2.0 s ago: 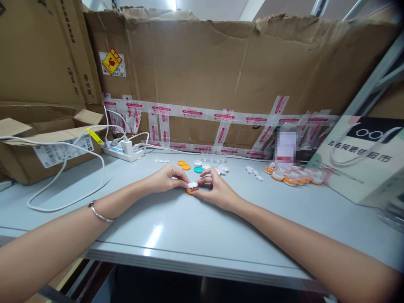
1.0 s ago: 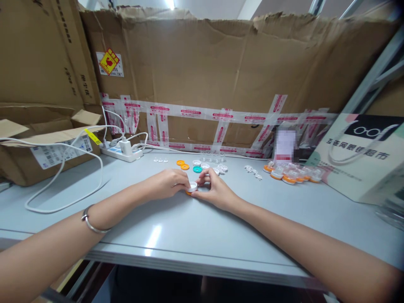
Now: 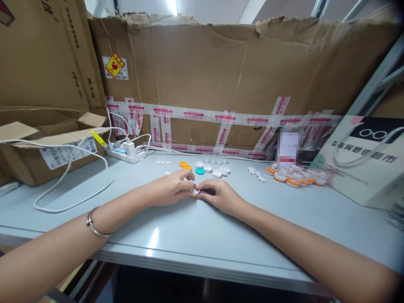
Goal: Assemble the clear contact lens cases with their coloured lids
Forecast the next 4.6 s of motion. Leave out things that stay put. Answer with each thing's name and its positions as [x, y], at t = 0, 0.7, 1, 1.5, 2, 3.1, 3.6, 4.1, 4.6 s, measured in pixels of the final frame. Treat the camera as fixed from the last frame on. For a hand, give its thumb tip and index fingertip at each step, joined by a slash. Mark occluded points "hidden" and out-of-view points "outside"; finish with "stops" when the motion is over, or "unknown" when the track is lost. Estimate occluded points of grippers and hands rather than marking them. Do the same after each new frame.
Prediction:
orange lid with white insert: [195, 193] [199, 173] [203, 176] [204, 176] [202, 178] [196, 189] stops
white lens holder stem: hidden hidden hidden hidden hidden [261, 177] [260, 176] [211, 158] [190, 143]
left hand: [190, 192]/[194, 195] [197, 180]/[193, 180] [198, 183]/[199, 180] [201, 183]/[199, 179] [202, 186]/[204, 173] [200, 197]/[199, 177] [199, 187]/[197, 176] [210, 172]/[215, 150] [189, 153]/[199, 132]
right hand: [198, 196]/[194, 191] [205, 179]/[199, 178] [212, 174]/[201, 171] [211, 174]/[204, 173] [208, 177]/[203, 179] [263, 172]/[268, 173] [258, 179]/[257, 175] [213, 156]/[210, 150] [238, 148]/[238, 147]

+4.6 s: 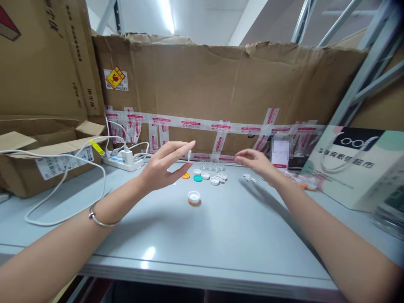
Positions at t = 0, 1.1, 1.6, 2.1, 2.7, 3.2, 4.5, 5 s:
white lens holder stem: [189, 155] [207, 174] [204, 169] [204, 168] [206, 173] [204, 173] [202, 168] [198, 165]
left hand: [189, 164]/[198, 145] [204, 182]/[212, 170] [202, 176]/[208, 163] [202, 176]/[207, 163] [208, 181]/[213, 167] [207, 180]/[211, 166] [205, 180]/[207, 161] [199, 174]/[200, 159]
right hand: [233, 157]/[233, 156] [209, 167]/[218, 169] [211, 167]/[204, 162] [212, 167]/[209, 163] [211, 169]/[207, 167] [212, 166]/[203, 165] [216, 160]/[206, 162] [223, 179]/[223, 178]

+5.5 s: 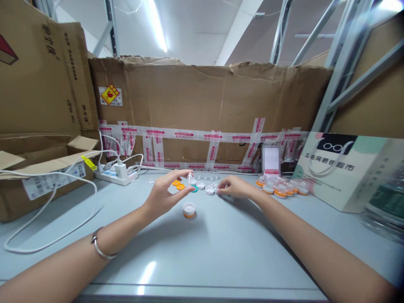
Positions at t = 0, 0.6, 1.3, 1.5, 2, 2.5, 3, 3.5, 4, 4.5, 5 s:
white lens holder stem: [190, 178] [195, 184] [197, 184] [197, 184] [195, 181] [196, 184] [195, 186] [194, 186] [194, 186] stops
white lens basket: [218, 191] [213, 183] [199, 182] [199, 183] [201, 179] [198, 183] [196, 185] [196, 185] [196, 185] stops
left hand: [192, 188]/[192, 174] [197, 196]/[198, 180] [201, 196]/[202, 179] [200, 196]/[202, 179] [198, 190]/[200, 174] [198, 192]/[202, 178] [197, 192]/[198, 182] [197, 193]/[197, 183] [197, 193]/[196, 186] [196, 193]/[197, 182] [197, 190]/[199, 177]
right hand: [219, 193]/[218, 194] [215, 179]/[213, 174] [201, 178]/[205, 174] [201, 178]/[205, 173] [205, 174]/[208, 167] [200, 179]/[204, 175] [198, 181]/[199, 179] [198, 182]/[200, 179] [195, 185]/[198, 179] [198, 179]/[196, 179] [199, 179]/[199, 175]

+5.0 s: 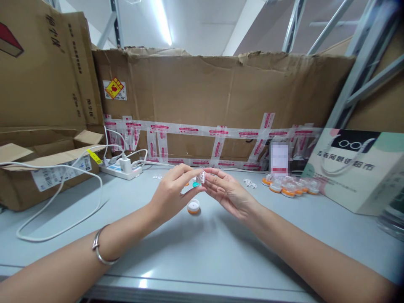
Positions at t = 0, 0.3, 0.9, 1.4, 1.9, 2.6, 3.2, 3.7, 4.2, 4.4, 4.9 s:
white lens holder stem: [201, 178] [201, 180] [201, 180] [202, 180] [202, 179] [202, 181] [202, 181] [201, 181] [205, 175] [208, 176] [198, 196]
left hand: [203, 187]/[205, 172] [203, 187]/[207, 174] [204, 189]/[205, 174] [205, 189]/[206, 173] [205, 189]/[204, 173] [205, 189]/[204, 175] [206, 190]/[204, 174] [205, 188]/[204, 175] [203, 186]/[199, 173] [198, 208]/[195, 192] [201, 213]/[194, 203]
right hand: [206, 175]/[206, 170] [205, 177]/[202, 174] [205, 178]/[203, 175] [206, 177]/[205, 176] [206, 177]/[206, 177] [205, 180]/[203, 175] [207, 178]/[204, 172] [205, 179]/[203, 174] [206, 175]/[207, 172] [207, 178]/[209, 175] [197, 199]/[195, 194]

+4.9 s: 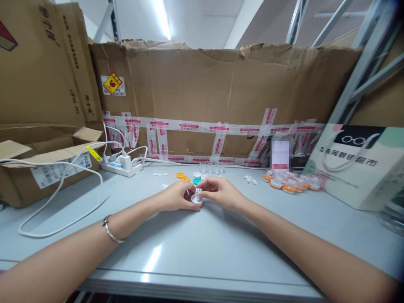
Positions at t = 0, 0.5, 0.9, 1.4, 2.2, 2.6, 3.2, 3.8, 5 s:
orange lid with white insert: [196, 201] [201, 199] [201, 199] [200, 200] [200, 200] [201, 200] [201, 199] [207, 194] [202, 184]
white lens holder stem: [199, 193] [201, 192] [201, 192] [199, 194] [199, 196] [203, 194] [202, 193] [209, 186] [205, 174]
clear lens case cup: [222, 170] [222, 170] [222, 170] [222, 170] [222, 170] [221, 168] [221, 166] [217, 161] [206, 169]
left hand: [201, 209]/[194, 200] [205, 206]/[205, 197] [205, 206]/[205, 197] [203, 207]/[204, 199] [203, 204]/[201, 202] [204, 201]/[199, 204] [205, 206]/[200, 199] [211, 201]/[210, 198] [205, 187]/[210, 187]
right hand: [197, 195]/[196, 190] [201, 195]/[200, 191] [202, 195]/[201, 192] [199, 196]/[201, 191] [200, 197]/[199, 195] [214, 169]/[212, 167] [219, 168]/[221, 162] [219, 157]/[217, 153] [209, 175]/[203, 165]

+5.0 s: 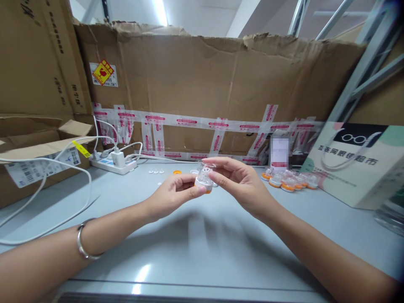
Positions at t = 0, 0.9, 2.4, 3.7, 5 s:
orange lid with white insert: [203, 185] [197, 190] [203, 195] [199, 189] [201, 193]
white lens holder stem: [206, 173] [202, 180] [203, 182] [198, 179] hidden
clear lens case cup: [208, 168] [203, 179] [203, 182] [198, 179] [205, 189]
left hand: [206, 188]/[211, 188] [205, 194]/[205, 198] [207, 194]/[207, 198] [206, 190]/[207, 188] [205, 199]/[207, 187]
right hand: [211, 175]/[205, 163] [203, 186]/[203, 178] [210, 183]/[202, 176] [199, 203]/[206, 170] [204, 187]/[199, 189]

